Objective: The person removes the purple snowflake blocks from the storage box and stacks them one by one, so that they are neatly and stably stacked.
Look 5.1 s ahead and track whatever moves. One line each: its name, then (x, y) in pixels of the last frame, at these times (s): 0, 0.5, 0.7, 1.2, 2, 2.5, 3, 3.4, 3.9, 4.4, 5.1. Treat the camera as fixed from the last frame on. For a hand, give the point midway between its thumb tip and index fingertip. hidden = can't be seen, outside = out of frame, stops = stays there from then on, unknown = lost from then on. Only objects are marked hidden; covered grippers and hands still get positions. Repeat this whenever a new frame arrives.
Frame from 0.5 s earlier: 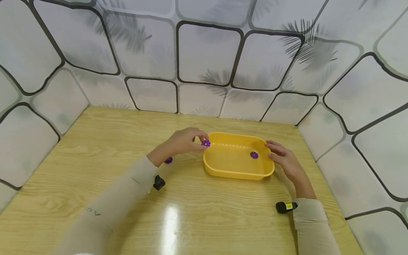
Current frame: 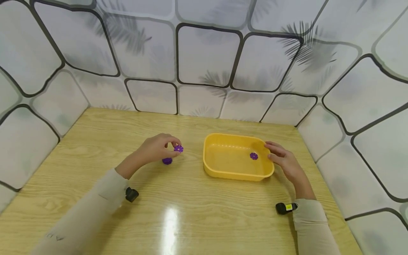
purple snowflake block: (178, 149) (166, 154) (166, 155) stops
left hand: (181, 151) (168, 156) (168, 157) (169, 157) (227, 148) (251, 153) (255, 158) (254, 159) (254, 160) (253, 162) (255, 159)

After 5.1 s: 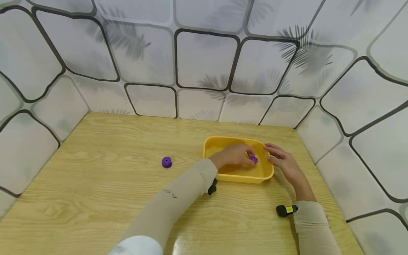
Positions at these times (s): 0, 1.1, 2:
purple snowflake block: (254, 159) (209, 144) (169, 156)
left hand: (254, 161) (209, 145) (171, 157)

